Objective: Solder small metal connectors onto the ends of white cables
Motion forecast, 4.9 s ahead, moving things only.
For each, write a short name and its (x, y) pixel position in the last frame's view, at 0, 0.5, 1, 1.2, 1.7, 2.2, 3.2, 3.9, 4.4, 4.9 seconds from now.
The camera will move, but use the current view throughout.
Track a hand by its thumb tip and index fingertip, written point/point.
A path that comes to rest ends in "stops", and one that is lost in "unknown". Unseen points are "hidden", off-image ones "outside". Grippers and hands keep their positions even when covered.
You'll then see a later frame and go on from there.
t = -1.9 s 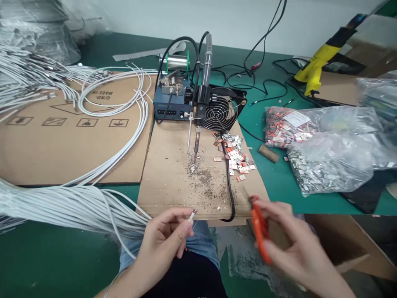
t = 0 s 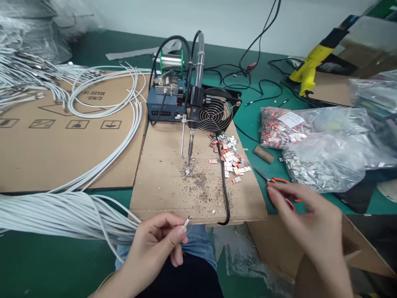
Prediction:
white cable: (107, 237) (109, 232) (107, 225) (145, 242) (150, 223) (152, 215) (153, 211) stops
small metal connector with orange insert: hidden hidden hidden (236, 182) (190, 168) (192, 164) stops
left hand: (189, 228)/(186, 233) (195, 233)/(194, 241) (177, 212)/(174, 219) (176, 196)/(176, 197) (183, 167)/(185, 171) (184, 170)/(187, 173) (184, 168)/(187, 173) (184, 169)/(185, 174) (184, 170)/(187, 175) (185, 169)/(185, 177)
right hand: (267, 195)/(262, 194) (190, 232)/(198, 238) (236, 183)/(232, 183) (237, 181)/(238, 184) (189, 169)/(190, 167) (190, 165)/(192, 164) stops

